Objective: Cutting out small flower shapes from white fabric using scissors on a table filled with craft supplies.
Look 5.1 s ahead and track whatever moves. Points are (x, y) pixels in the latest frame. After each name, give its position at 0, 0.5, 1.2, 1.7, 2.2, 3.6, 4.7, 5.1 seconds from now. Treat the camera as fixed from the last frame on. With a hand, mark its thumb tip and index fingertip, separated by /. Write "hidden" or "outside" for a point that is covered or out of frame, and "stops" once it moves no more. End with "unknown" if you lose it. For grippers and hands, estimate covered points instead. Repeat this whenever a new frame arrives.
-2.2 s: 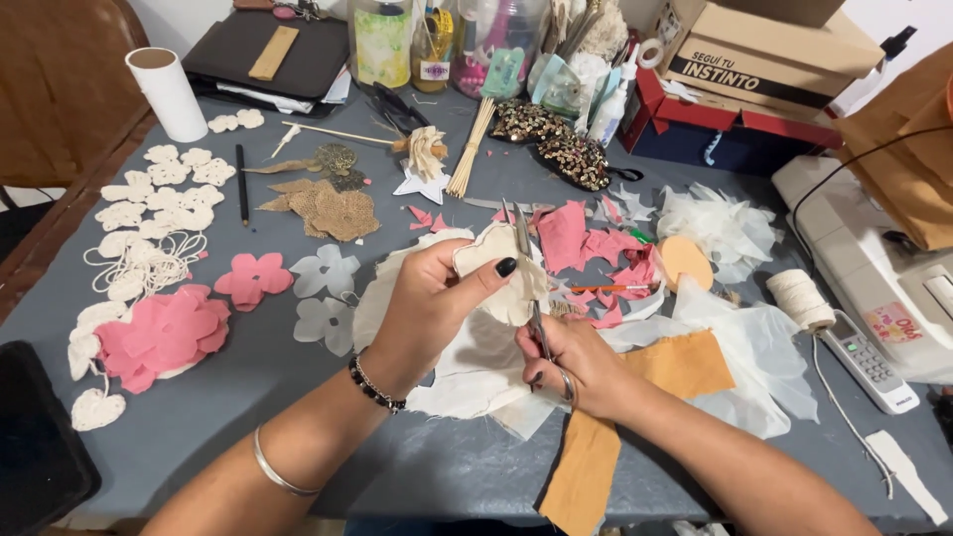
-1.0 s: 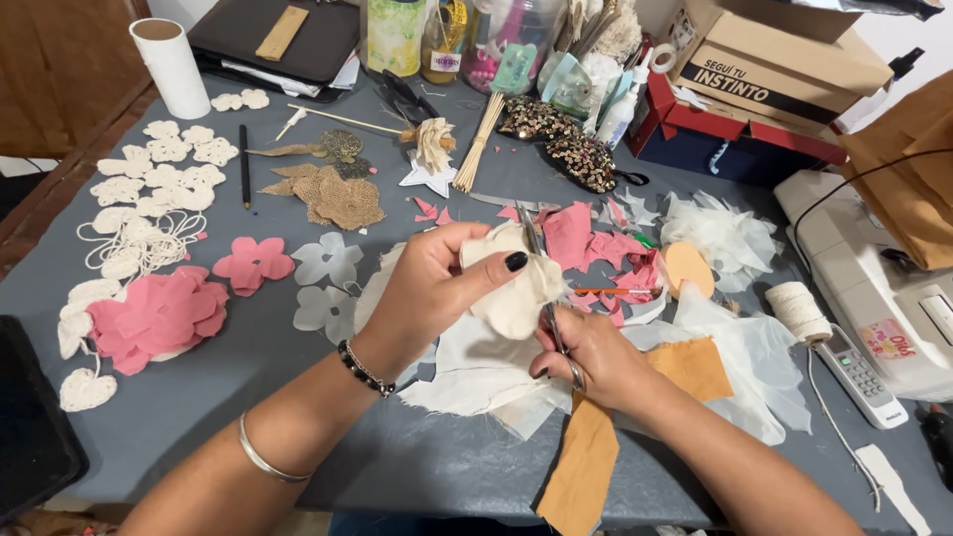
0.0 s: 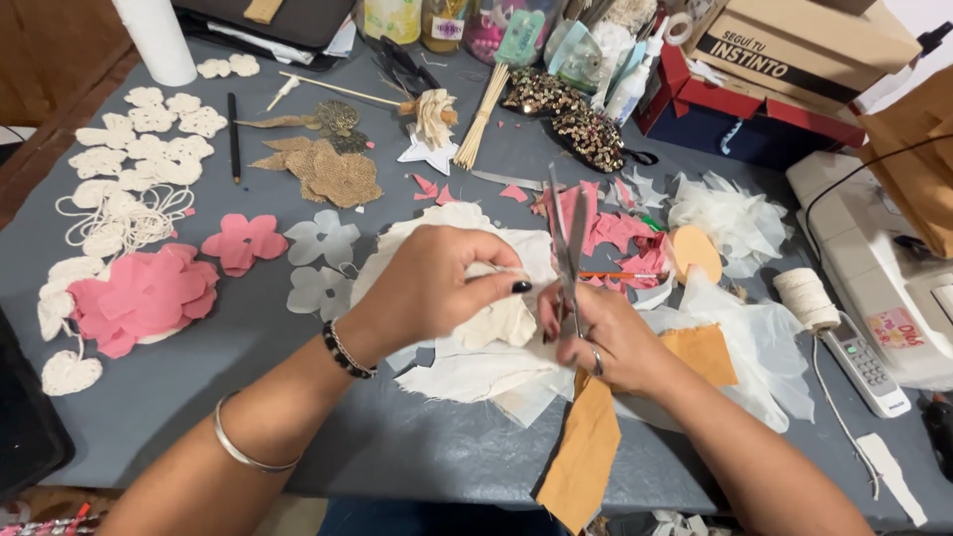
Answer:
metal scissors: (567, 271) (587, 261) (662, 236) (562, 290) (559, 292) (550, 292) (551, 297) (545, 279)
cream fabric flower with center hole: (499, 313) (525, 329) (523, 283) (503, 248) (504, 252) (486, 239) (493, 246) (496, 245)
left hand: (511, 278)/(522, 274) (529, 325)/(534, 286) (563, 294)/(559, 276) (517, 260)/(509, 274) (517, 262)/(516, 282) (495, 263)/(489, 275) (511, 264)/(515, 269) (534, 259)/(531, 229)
right hand: (551, 359)/(546, 324) (549, 325)/(551, 311) (572, 288)/(573, 289) (553, 384)/(536, 329) (549, 397)/(535, 339) (542, 384)/(551, 343) (537, 384)/(546, 347) (532, 377)/(540, 351)

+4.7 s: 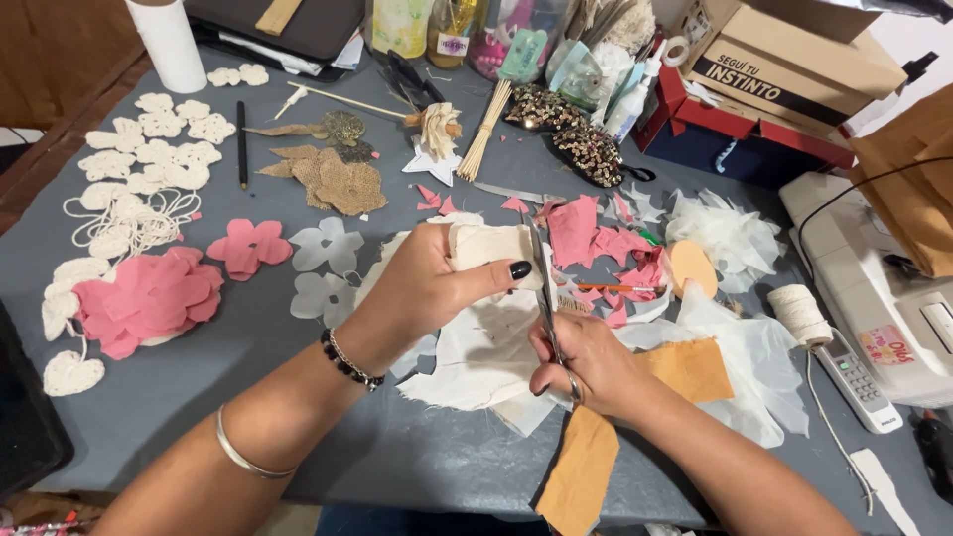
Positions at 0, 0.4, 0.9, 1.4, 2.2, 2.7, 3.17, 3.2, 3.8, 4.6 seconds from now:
metal scissors: (546, 305) (541, 288) (545, 289) (548, 285) (619, 264) (626, 237) (646, 250) (649, 248) (662, 271) (719, 228)
cream fabric flower with center hole: (491, 253) (493, 252) (498, 265) (502, 272) (511, 284) (526, 300) (530, 306) (531, 301) (545, 289) (598, 245)
white fabric flower cutout: (546, 272) (550, 272) (552, 286) (549, 290) hidden hidden (554, 261) (556, 259) (554, 254) (517, 324)
left hand: (509, 271)/(512, 276) (531, 266)/(528, 238) (538, 270)/(541, 263) (543, 278)/(545, 259) (526, 303)/(524, 286) (518, 279)/(525, 275) (528, 292)/(535, 279) (531, 291)/(537, 276) (513, 295)/(526, 278) (507, 308)/(526, 269)
right hand: (532, 390)/(541, 354) (526, 383)/(535, 359) (526, 364)/(543, 367) (527, 382)/(538, 366) (555, 346)/(563, 310) (561, 304)/(570, 283) (560, 305)/(579, 271) (563, 300)/(581, 269) (575, 283)/(609, 270) (622, 244)/(651, 243)

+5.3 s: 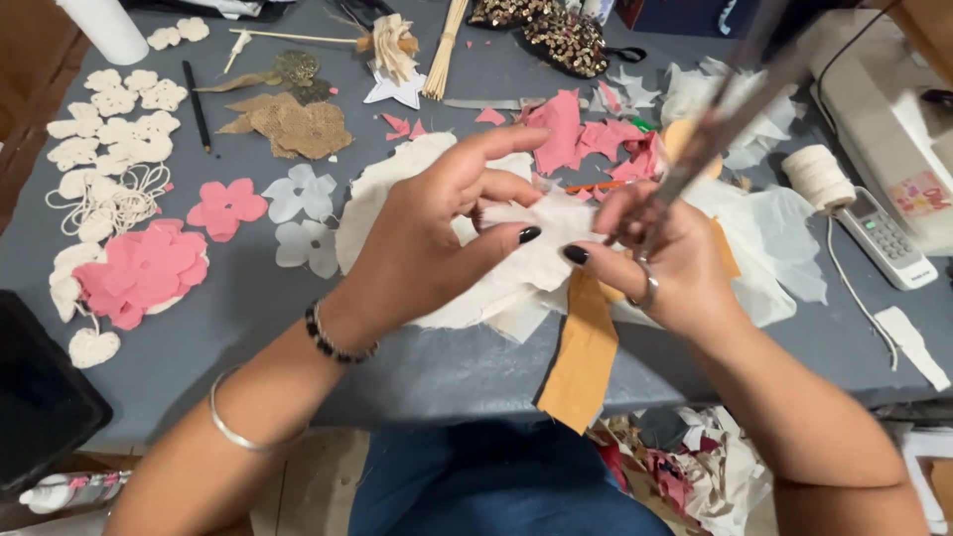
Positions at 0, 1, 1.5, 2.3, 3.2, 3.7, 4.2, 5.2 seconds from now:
metal scissors: (688, 167) (548, 498) (546, 492) (549, 495) (682, 434) (582, 496) (567, 477) (564, 495)
white fabric flower cutout: (548, 231) (534, 453) (534, 449) (513, 440) (549, 428) (533, 440) (543, 458) (533, 457)
left hand: (516, 225)/(536, 146) (503, 481)/(473, 524) (503, 480)/(473, 516) (489, 459)/(471, 484) (543, 486)/(531, 427) (491, 440)/(496, 410) (500, 449)/(512, 418) (494, 466)/(451, 426)
right hand: (576, 251)/(603, 241) outside/(528, 530) outside/(529, 530) outside/(524, 521) (590, 453)/(612, 440) outside/(566, 530) outside/(566, 526) outside/(560, 528)

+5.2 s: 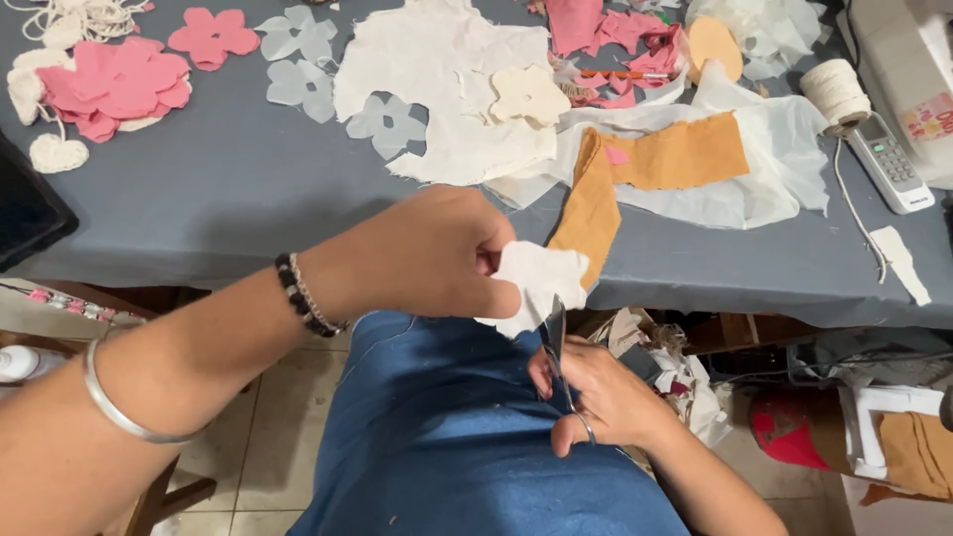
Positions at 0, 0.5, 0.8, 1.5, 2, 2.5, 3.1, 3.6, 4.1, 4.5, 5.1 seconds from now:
metal scissors: (555, 351) (553, 338) (552, 328) (553, 346) (685, 285) (672, 338) (714, 325) (652, 304) (656, 298) (670, 310) (683, 305)
white fabric flower cutout: (536, 284) (539, 282) (532, 280) (524, 277) (546, 313) (547, 312) (539, 310) (529, 334) (540, 327) (548, 317) (550, 313)
left hand: (493, 297)/(455, 241) (494, 285)/(454, 253) (524, 295)/(469, 288) (497, 280)/(460, 298) (525, 315)/(539, 294) (510, 317)/(534, 308) (525, 327)/(530, 301) (528, 328)/(533, 313) (523, 336)/(532, 307) (507, 317)/(517, 300) (526, 340)/(520, 312)
right hand: (567, 444)/(547, 390) (535, 422)/(552, 390) (524, 417)/(548, 385) (557, 435)/(534, 387) (582, 323)/(597, 309) (567, 327)/(606, 316) (591, 322)/(620, 321) (542, 340)/(576, 321) (548, 331)/(576, 316) (562, 330)/(591, 298) (582, 323)/(599, 300)

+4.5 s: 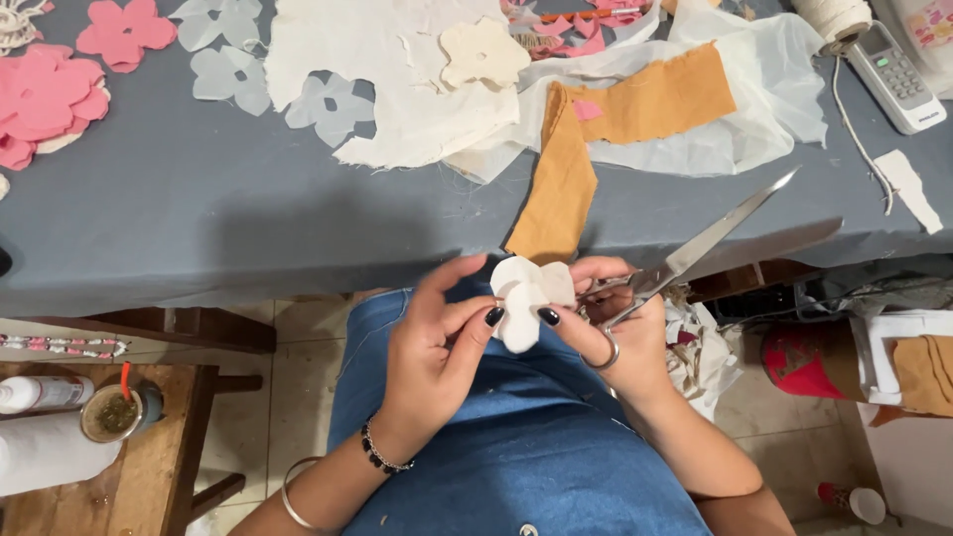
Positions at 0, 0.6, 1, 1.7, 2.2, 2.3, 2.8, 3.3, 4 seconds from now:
metal scissors: (658, 277) (669, 272) (670, 281) (651, 167) (639, 165) stops
white fabric flower cutout: (529, 298) (530, 294) (533, 304) (516, 263) (536, 286) (533, 301) (539, 333) (534, 324) (531, 342)
left hand: (483, 305)/(492, 285) (508, 325)/(496, 297) (524, 343)/(525, 337) (503, 318)/(509, 303) (513, 330)/(484, 296) (504, 320)/(462, 269) (507, 319)/(524, 307) (501, 322)/(518, 314) (507, 326)/(515, 318)
right hand: (547, 309)/(575, 270) (565, 301)/(582, 273) (569, 291)/(600, 285) (710, 214)/(700, 150) (567, 328)/(549, 307) (576, 340)/(552, 321) (548, 332)/(561, 322) (537, 332)/(547, 313) (532, 346)/(533, 322)

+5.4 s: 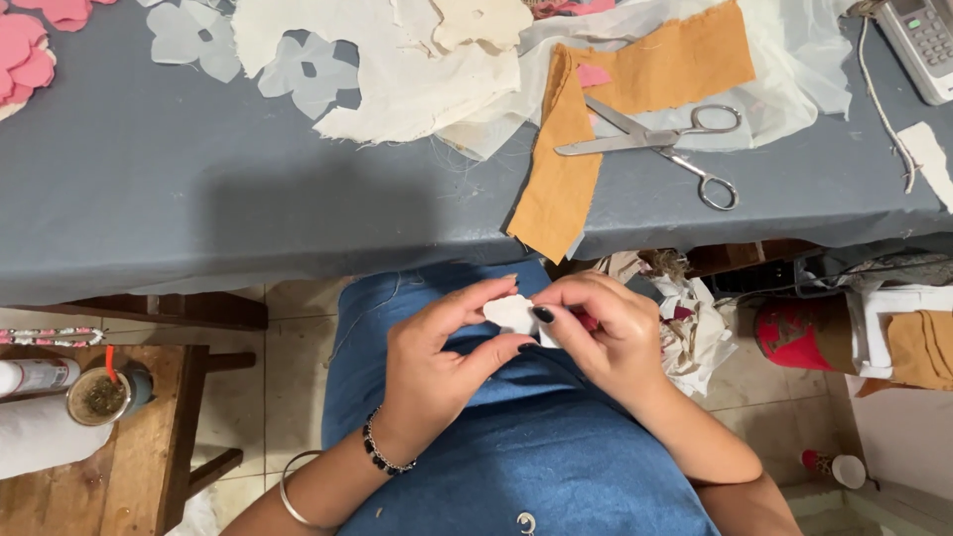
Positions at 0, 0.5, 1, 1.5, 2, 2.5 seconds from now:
metal scissors: (649, 140) (649, 140) (649, 140) (649, 140) (649, 140) (681, 151)
white fabric flower cutout: (517, 316) (514, 320) (528, 330) (523, 319) (521, 335) (459, 326)
left hand: (526, 341)/(508, 285) (498, 318)/(495, 303) (509, 332)/(524, 324) (515, 335)/(513, 284) (535, 345)/(524, 329) (453, 321)/(460, 318)
right hand: (542, 310)/(539, 303) (536, 318)/(529, 305) (545, 310)/(532, 301) (545, 318)/(546, 302) (555, 336)/(555, 327) (725, 187)/(711, 129)

